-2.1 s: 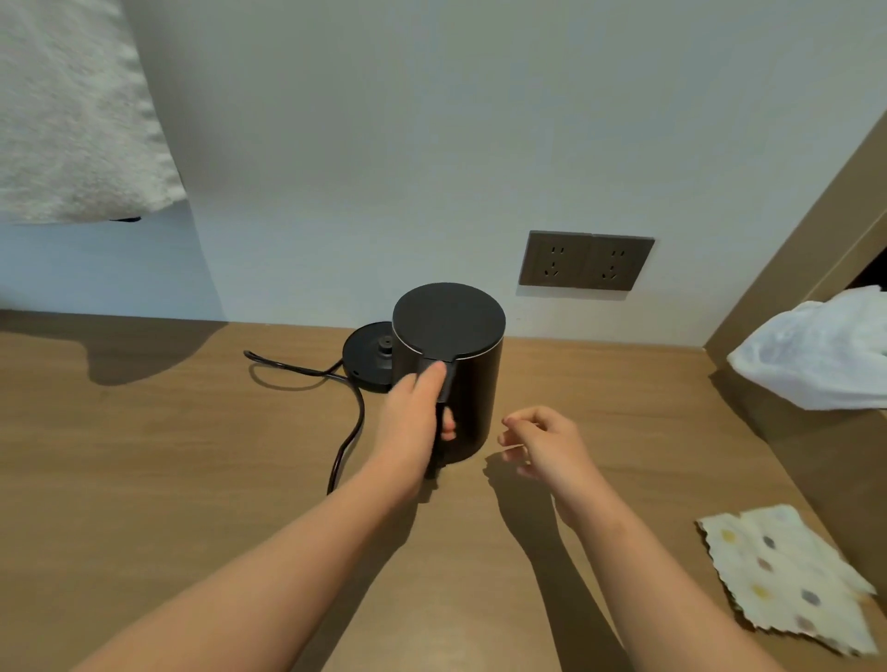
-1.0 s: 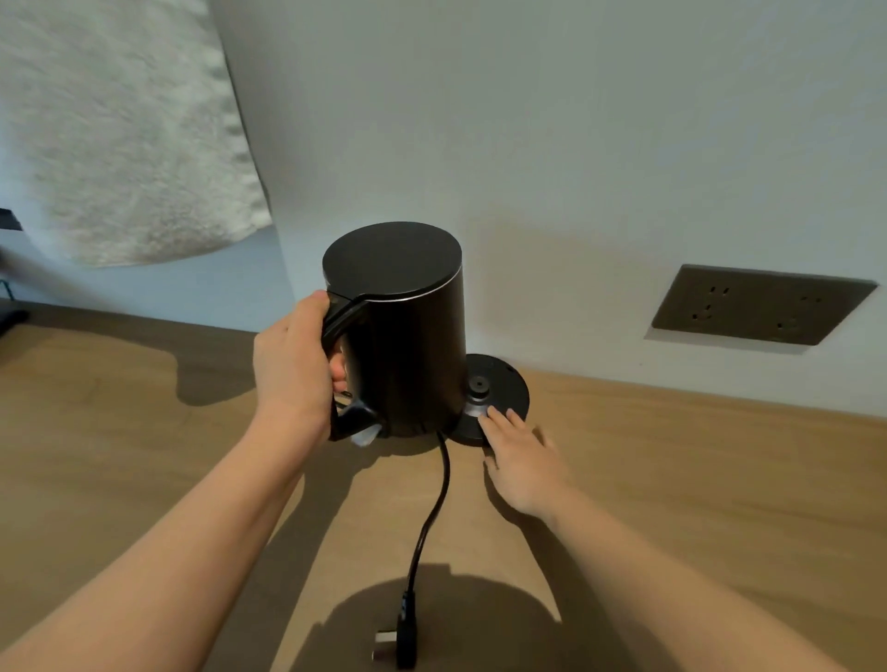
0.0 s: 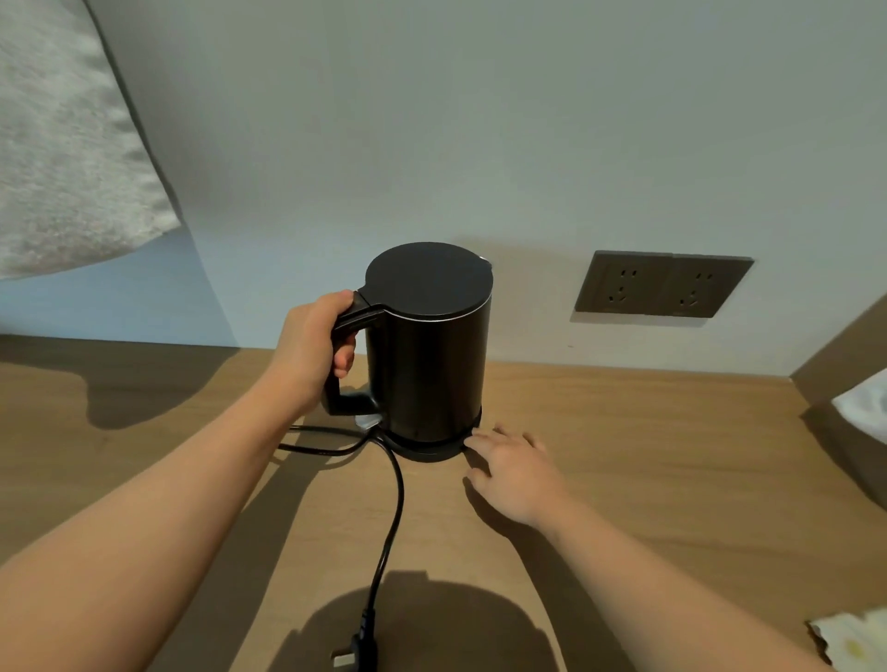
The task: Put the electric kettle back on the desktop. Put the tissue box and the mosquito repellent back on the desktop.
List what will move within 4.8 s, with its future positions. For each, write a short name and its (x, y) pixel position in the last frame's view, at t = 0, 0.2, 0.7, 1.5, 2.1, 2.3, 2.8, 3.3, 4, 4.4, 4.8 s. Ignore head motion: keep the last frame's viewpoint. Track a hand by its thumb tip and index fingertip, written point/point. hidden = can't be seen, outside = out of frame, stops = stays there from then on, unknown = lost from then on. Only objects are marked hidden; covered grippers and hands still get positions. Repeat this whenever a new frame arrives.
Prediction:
black electric kettle: (425, 346) (433, 347) (428, 348) (431, 360) (431, 360) (431, 361) (475, 354) (535, 345) stops
round black kettle base: (428, 446) (428, 450) (428, 450) (428, 450) (428, 450) (428, 450) (465, 444) (518, 433) stops
black power cord with plug: (399, 496) (399, 496) (399, 496) (399, 496) (398, 461) (393, 464) (416, 463) (454, 489) (452, 484) (454, 462) (553, 410)
left hand: (344, 294)/(354, 329) (349, 287)/(358, 329) (346, 288)/(350, 340) (296, 298)/(335, 326) (339, 394)/(312, 353) (343, 384)/(331, 343) (379, 355)/(388, 352) (449, 335)/(456, 337) (447, 370)/(441, 331) (432, 397)/(436, 366) (265, 462)/(266, 414)
right hand: (468, 460)/(459, 427) (476, 444)/(474, 449) (498, 292)/(483, 287) (459, 415)/(460, 424) (519, 469)/(515, 473) (516, 441)/(503, 408) (533, 436)/(530, 374) (600, 387)/(581, 363) (605, 413)/(599, 398) (561, 437)/(561, 417) (303, 460)/(310, 406)

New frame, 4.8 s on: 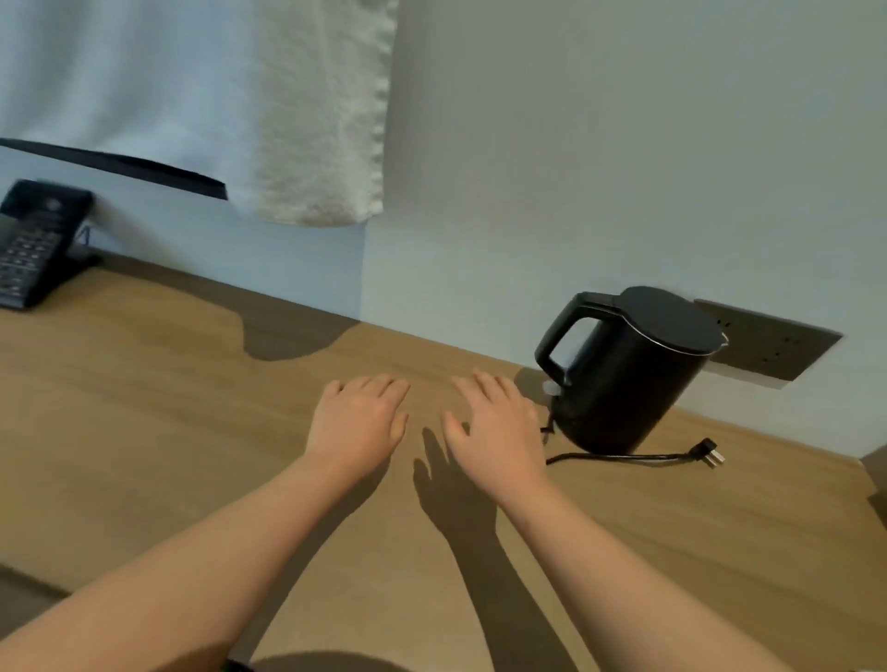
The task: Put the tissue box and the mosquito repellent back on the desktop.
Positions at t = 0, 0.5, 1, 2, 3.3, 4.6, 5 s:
left hand: (407, 402)/(409, 367) outside outside outside outside outside outside
right hand: (447, 403)/(451, 366) outside outside outside outside outside outside

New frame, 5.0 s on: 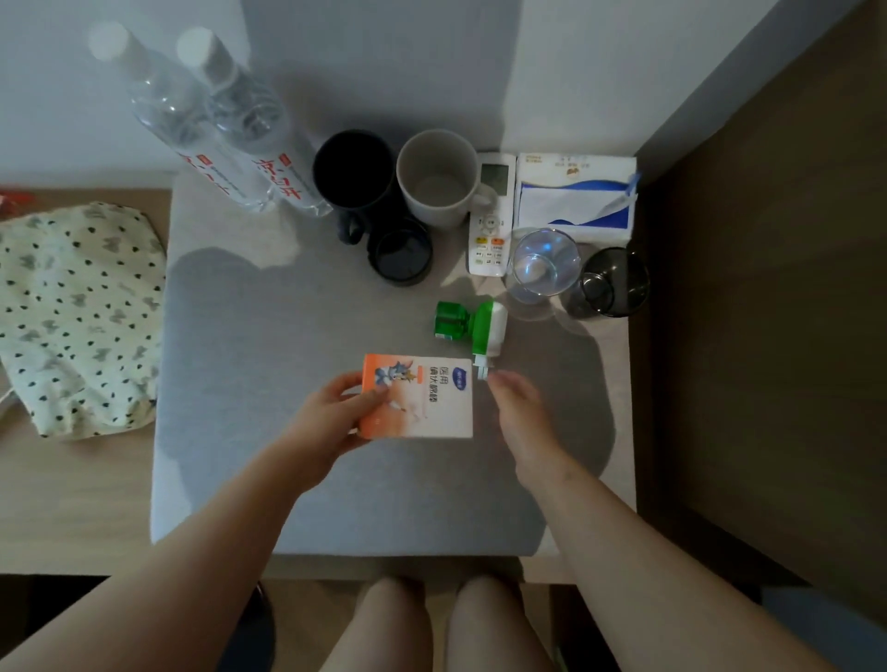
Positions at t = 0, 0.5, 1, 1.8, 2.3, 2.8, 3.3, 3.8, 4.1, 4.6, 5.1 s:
orange and white tissue box: (417, 396) (386, 345) (409, 297) hidden hidden hidden hidden hidden hidden hidden hidden
green and white mosquito repellent: (474, 327) (477, 328) (661, 353) hidden hidden hidden hidden hidden hidden hidden hidden
left hand: (386, 385)/(385, 377) (357, 349)/(362, 348) (354, 305)/(376, 297) unknown
right hand: (488, 375)/(483, 375) (465, 350)/(493, 325) (610, 362)/(656, 348) unknown

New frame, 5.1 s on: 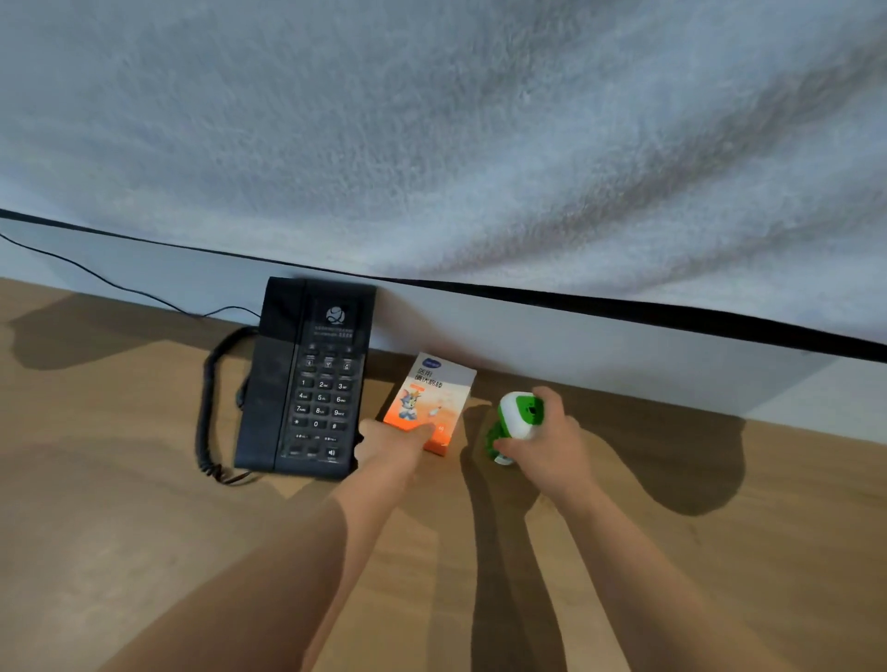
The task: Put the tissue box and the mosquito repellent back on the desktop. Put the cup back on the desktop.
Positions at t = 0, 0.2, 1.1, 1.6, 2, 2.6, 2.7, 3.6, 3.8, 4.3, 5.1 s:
orange and white tissue box: (430, 400) (448, 395) (422, 350) (409, 335) (411, 338) (411, 337) (411, 337) (401, 351) (401, 351) hidden hidden
green and white mosquito repellent: (514, 421) (513, 418) (504, 395) (501, 393) (476, 360) (473, 358) (473, 357) (467, 367) (467, 367) hidden hidden
left hand: (432, 422)/(388, 431) (446, 427)/(394, 394) (447, 387)/(388, 352) (444, 363)/(388, 348) (419, 379)/(379, 346) (419, 377)/(391, 356) (420, 377)/(392, 354) (235, 464)/(221, 414) outside outside outside
right hand: (494, 440)/(531, 383) (495, 436)/(530, 381) (485, 423)/(518, 361) (491, 418)/(515, 383) (472, 387)/(486, 360) (482, 372)/(505, 357) (478, 373)/(502, 355) (245, 468)/(262, 401) outside/(22, 469) outside outside

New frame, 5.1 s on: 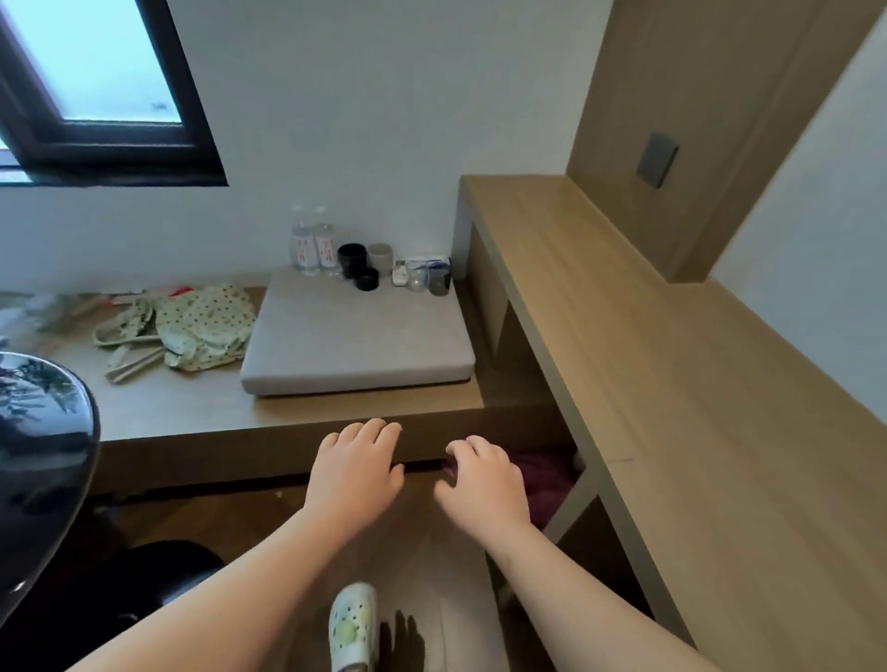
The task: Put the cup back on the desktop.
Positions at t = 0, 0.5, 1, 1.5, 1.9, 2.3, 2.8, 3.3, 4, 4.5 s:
clear glass cup: (417, 278) (417, 278) (417, 278) (417, 278) (421, 278) (418, 278) (406, 211) (421, 136) (502, 209) (654, 440)
dark smoked glass cup: (439, 281) (439, 281) (439, 281) (439, 281) (438, 278) (436, 278) (439, 212) (468, 143) (556, 258) (735, 583)
left hand: (392, 495)/(388, 452) (372, 297)/(375, 280) (390, 254)/(388, 246) (412, 263)/(413, 244) (422, 281)/(423, 261) (419, 280)/(420, 263) (412, 213)/(408, 194) (432, 137)/(419, 110) (509, 215)/(522, 178) (663, 472)/(703, 395)
right hand: (436, 472)/(443, 438) (401, 311)/(409, 302) (423, 254)/(429, 252) (433, 266)/(445, 257) (428, 279)/(441, 262) (431, 280)/(439, 264) (430, 215)/(444, 197) (450, 146)/(486, 116) (522, 246)/(596, 230) (677, 540)/(834, 556)

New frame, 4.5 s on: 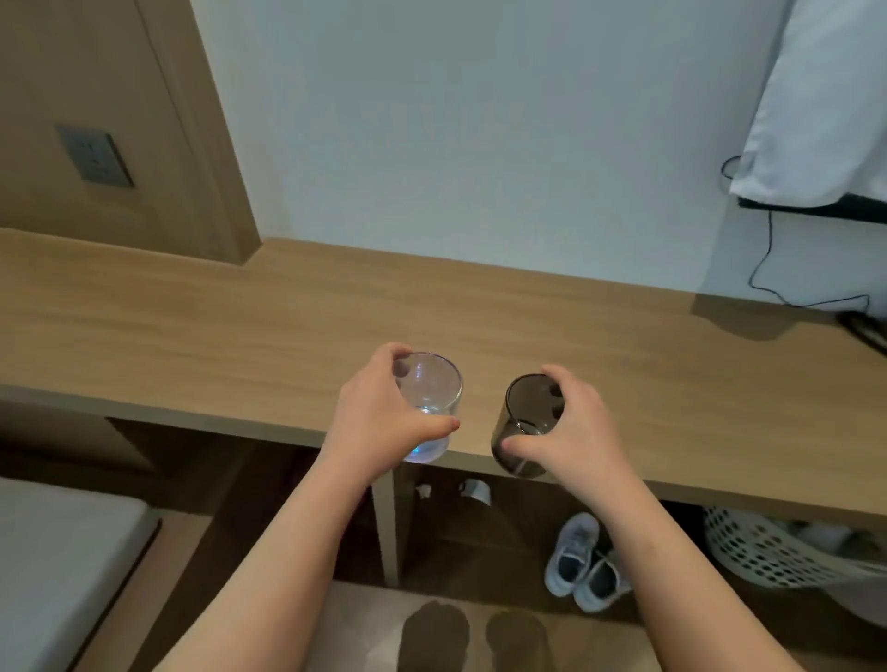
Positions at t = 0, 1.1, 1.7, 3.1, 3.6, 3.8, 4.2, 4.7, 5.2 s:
clear glass cup: (427, 402) (857, 376) (872, 362) (815, 293) (818, 292) (824, 295) (824, 295) (824, 295) hidden
dark smoked glass cup: (528, 420) outside outside (821, 309) (823, 308) (826, 308) (826, 308) (826, 308) hidden
left hand: (460, 416)/(414, 343) outside/(845, 337) outside/(854, 330) (831, 301)/(792, 273) (836, 306)/(796, 270) (843, 309)/(818, 270) (835, 323)/(816, 285) (767, 366)/(739, 325) (511, 472)/(452, 417)
right hand: (499, 439)/(535, 359) outside outside (842, 307)/(864, 282) (847, 309)/(867, 285) (866, 314)/(882, 286) (851, 328)/(842, 284) (783, 367)/(751, 308) (530, 480)/(482, 397)

